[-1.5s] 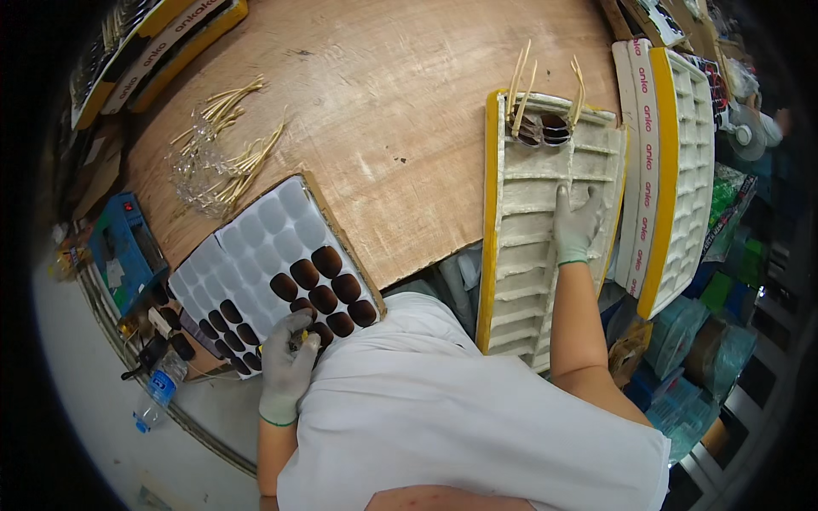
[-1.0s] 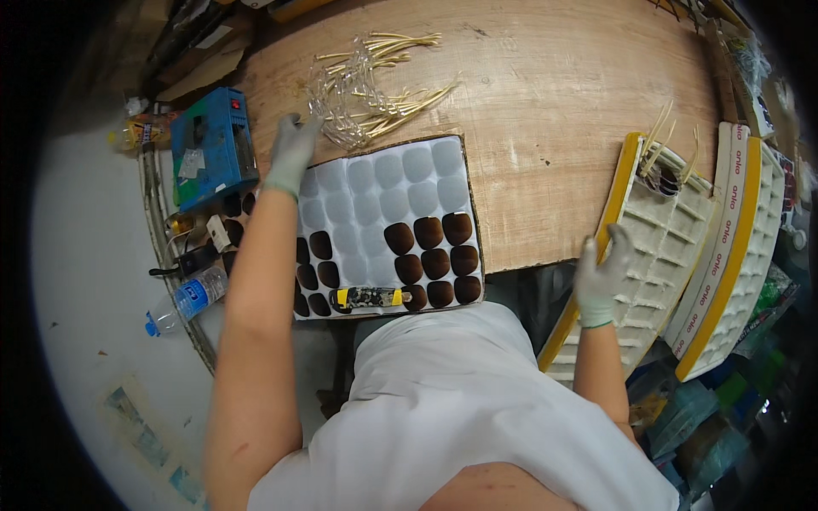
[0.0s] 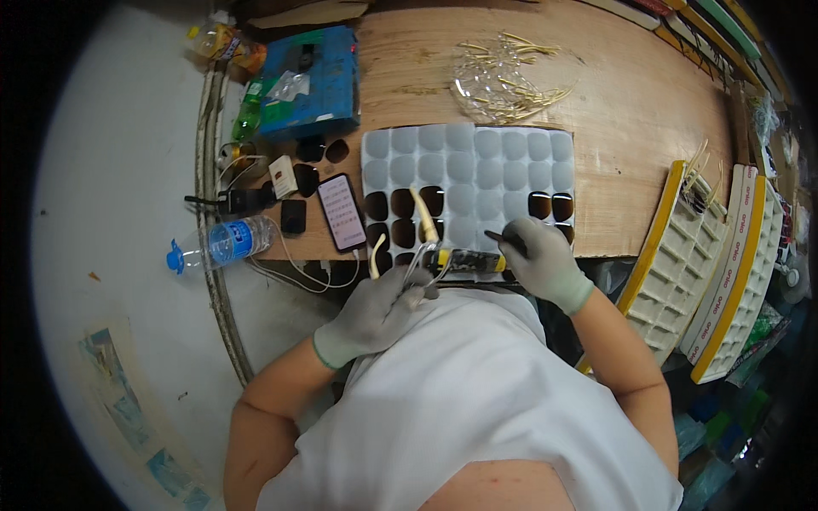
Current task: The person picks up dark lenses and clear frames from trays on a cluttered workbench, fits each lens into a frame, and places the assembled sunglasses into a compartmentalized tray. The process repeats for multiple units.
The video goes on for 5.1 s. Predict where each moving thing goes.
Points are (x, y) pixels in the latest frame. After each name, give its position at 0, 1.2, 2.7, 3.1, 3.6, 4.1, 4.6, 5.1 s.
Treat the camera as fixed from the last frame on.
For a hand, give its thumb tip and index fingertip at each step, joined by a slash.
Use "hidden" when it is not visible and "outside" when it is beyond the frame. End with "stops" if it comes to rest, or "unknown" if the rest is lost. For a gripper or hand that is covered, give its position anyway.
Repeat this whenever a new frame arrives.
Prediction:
clear glasses frame with gold arms: (419, 262) (400, 346) (419, 334) (427, 319) (489, 295) (561, 239) (483, 309) (455, 344)
dark brown lens: (502, 239) (419, 344) (437, 336) (447, 319) (515, 312) (540, 260) (485, 336) (461, 350)
dark brown lens: (432, 201) (432, 201) (432, 201) (432, 201) (443, 205) (459, 213) (489, 283) (472, 324)
left hand: (417, 292)/(425, 281) (392, 358)/(402, 352) (411, 348)/(420, 335) (427, 342)/(428, 304) (459, 223)/(455, 210) (461, 219)/(449, 206) (469, 300)/(481, 286) (446, 347)/(449, 334)
right hand: (507, 247)/(510, 238) (432, 356)/(428, 342) (443, 350)/(438, 330) (441, 339)/(447, 314) (521, 330)/(533, 312) (547, 271)/(547, 230) (503, 319)/(476, 306) (477, 353)/(462, 336)

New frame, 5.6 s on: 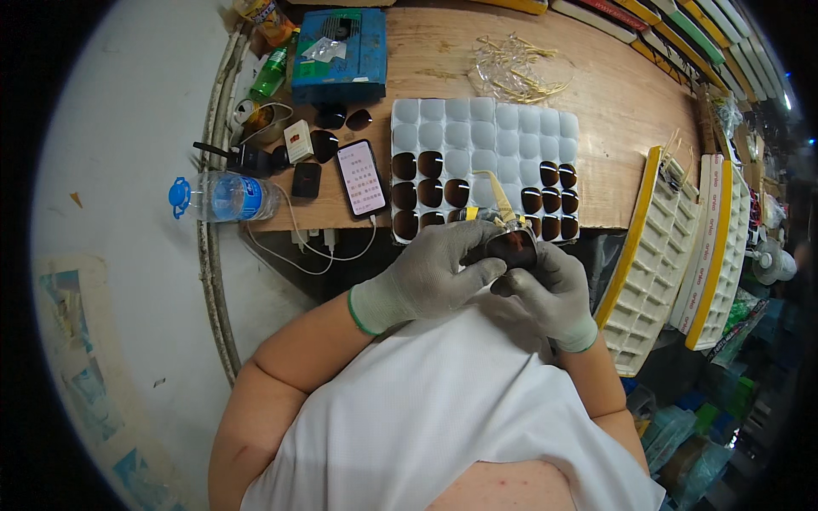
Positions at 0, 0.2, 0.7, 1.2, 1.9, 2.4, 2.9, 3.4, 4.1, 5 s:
clear glasses frame with gold arms: (510, 250) (521, 257) (593, 202) (605, 184) stops
clear glasses frame with gold arms: hidden hidden hidden (457, 68) (457, 141) (472, 228) (455, 265) (477, 259) (552, 201) (504, 225)
dark brown lens: (513, 249) (522, 257) (591, 204) hidden hidden hidden hidden hidden hidden hidden
dark brown lens: (548, 172) (548, 172) (548, 172) (548, 172) (562, 183) (486, 231) (464, 269) (491, 263) (559, 208) (527, 243)
left hand: (505, 268)/(506, 249) (511, 275)/(514, 246) (532, 195)/(521, 177) (455, 64)/(430, 68) (453, 176)/(448, 155) (466, 252)/(480, 244) (441, 282)/(447, 283) (469, 294)/(480, 244) (540, 233)/(545, 190) (478, 187)/(468, 180)
right hand: (516, 270)/(506, 260) (516, 276)/(519, 270) (588, 222)/(590, 211) (588, 192)/(590, 184) (555, 192)/(562, 184) (508, 233)/(505, 215) (483, 271)/(467, 272) (490, 287)/(483, 285) (559, 230)/(550, 188) (537, 255)/(539, 232)

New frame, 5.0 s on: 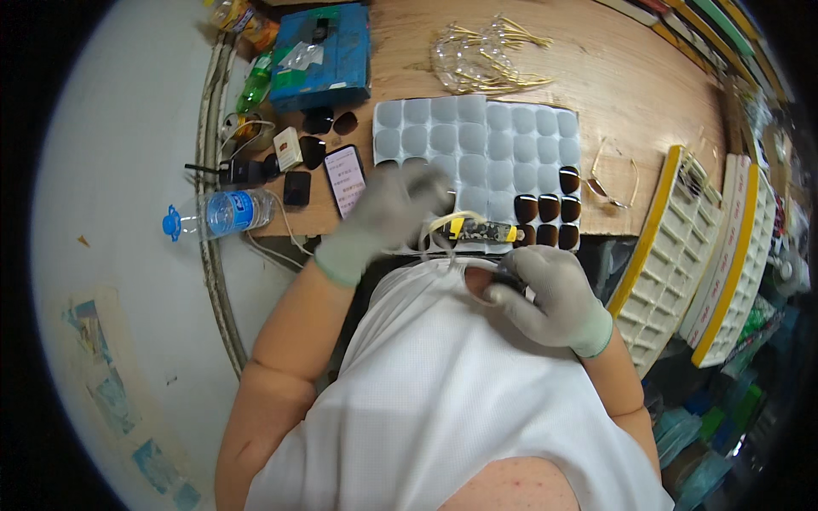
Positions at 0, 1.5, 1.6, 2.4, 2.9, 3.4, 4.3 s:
clear glasses frame with gold arms: (460, 264) (440, 305) (442, 306) (517, 245) (597, 206) (606, 199) (606, 199)
clear glasses frame with gold arms: hidden hidden hidden hidden (420, 62) (407, 19) (385, 223)
dark brown lens: (487, 282) (435, 331) (436, 334) hidden hidden hidden hidden
dark brown lens: (387, 170) (464, 289) (466, 291) (512, 247) hidden hidden hidden
dark brown lens: (569, 180) (569, 180) (569, 180) (569, 180) (569, 180) (566, 179) (586, 218)
left hand: (447, 210)/(441, 198) (421, 305)/(435, 299) (422, 309)/(434, 303) (502, 259)/(507, 233) (425, 53)/(403, 60) (422, 14)/(418, 17) (382, 249)/(389, 233)
right hand: (500, 293)/(504, 268) (454, 317)/(443, 309) (454, 319)/(444, 312) (527, 267)/(516, 249) (593, 207)/(596, 192) (562, 193)/(572, 172) (582, 213)/(585, 207)

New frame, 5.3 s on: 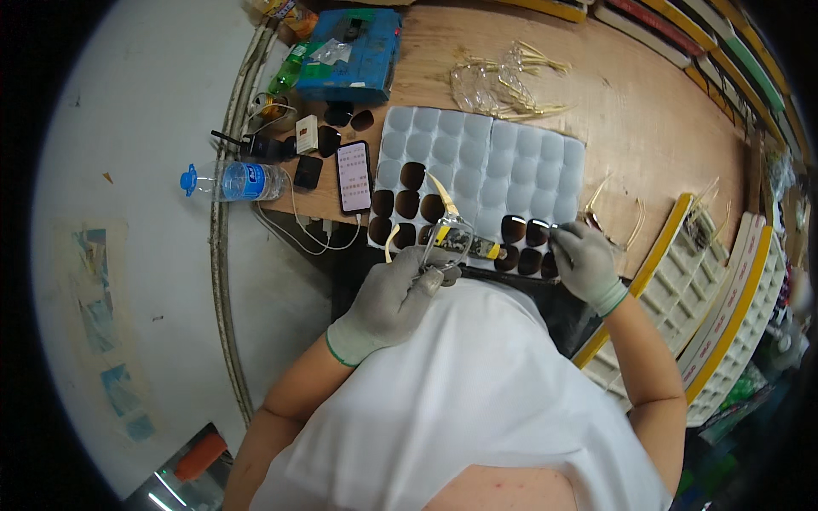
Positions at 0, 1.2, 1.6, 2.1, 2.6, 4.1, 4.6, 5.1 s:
clear glasses frame with gold arms: (441, 249) (388, 289) (397, 291) (456, 261) (503, 250) (411, 297) (407, 307) (411, 299)
dark brown lens: (560, 230) (373, 299) (380, 300) (457, 264) (515, 249) (383, 324) (382, 336) (393, 334)
dark brown lens: (413, 175) (413, 175) (413, 175) (413, 175) (413, 175) (427, 290) (420, 297) (422, 290)
left hand: (436, 274)/(443, 261) (368, 303)/(379, 307) (376, 314)/(396, 279) (440, 283)/(459, 254) (490, 274)/(499, 246) (394, 289)/(404, 292) (381, 312)/(408, 303) (392, 303)/(401, 304)
right hand: (558, 246)/(553, 234) (409, 304)/(403, 305) (395, 317)/(407, 309) (460, 286)/(461, 273) (507, 279)/(528, 239) (418, 314)/(411, 298) (420, 325)/(408, 317) (427, 317)/(415, 313)

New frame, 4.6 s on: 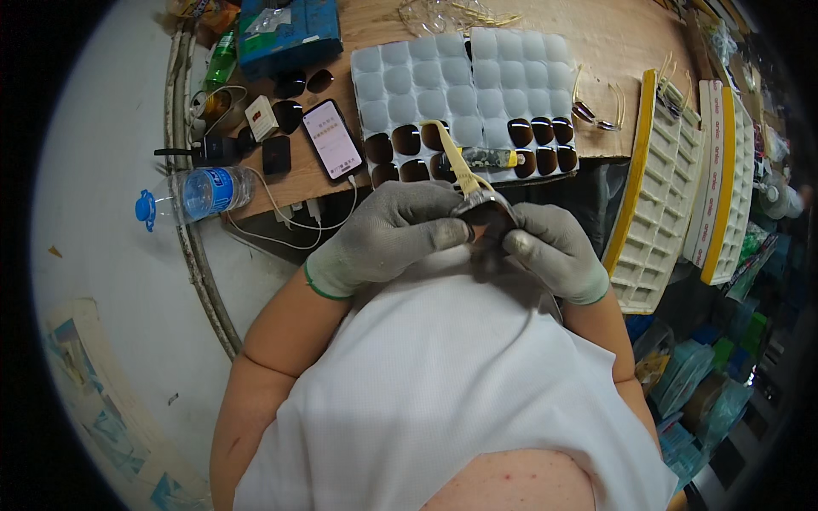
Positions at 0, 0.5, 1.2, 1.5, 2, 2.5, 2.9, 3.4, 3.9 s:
clear glasses frame with gold arms: (596, 116) (596, 116) (596, 116) (596, 116) (596, 116) (675, 124) (690, 131) (687, 128) (690, 124)
clear glasses frame with gold arms: (594, 121) (594, 121) (594, 121) (594, 121) (594, 121) (674, 126) (689, 134) stops
clear glasses frame with gold arms: (486, 224) (493, 211) (524, 204) (559, 208) (592, 128) (672, 130) (689, 136) stops
dark brown lens: (483, 215) (481, 206) (521, 210) (536, 223) hidden hidden hidden hidden hidden
left hand: (465, 237)/(482, 220) (479, 217)/(477, 223) (509, 231)/(510, 194) (530, 233)/(546, 208) (564, 174)/(563, 154) (595, 160)/(592, 148) (597, 165)/(592, 154) (587, 167)/(580, 158) (581, 170)/(573, 159)
right hand: (509, 237)/(484, 240) (510, 227)/(490, 231) (513, 236)/(517, 224) (542, 253)/(528, 219) (591, 123)/(589, 110) (657, 122)/(656, 123) (684, 139)/(682, 131) (684, 140)/(685, 132) (691, 147)/(701, 144)

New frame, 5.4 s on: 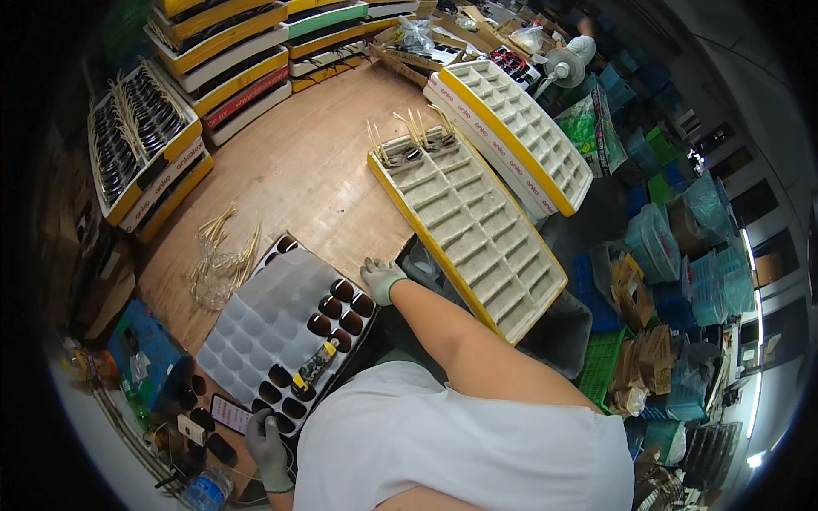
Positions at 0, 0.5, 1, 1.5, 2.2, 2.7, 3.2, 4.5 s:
clear glasses frame with gold arms: hidden hidden hidden hidden hidden (215, 308) (221, 348) (278, 411)
dark brown lens: (320, 324) (320, 324) (320, 324) (320, 324) (320, 324) (320, 324) (318, 326) (269, 419)
left hand: (270, 420)/(268, 415) (255, 425)/(256, 426) (271, 425)/(268, 423) (274, 439)/(274, 438) (251, 417)/(240, 410) (207, 298)/(206, 305) (238, 364)/(229, 354) (285, 424)/(285, 410)
right hand: (377, 289)/(364, 267) (377, 287)/(365, 266) (383, 289)/(372, 264) (390, 273)/(377, 254) (395, 280)/(376, 259) (399, 292)/(375, 271) (332, 330)/(333, 315) (283, 406)/(280, 407)

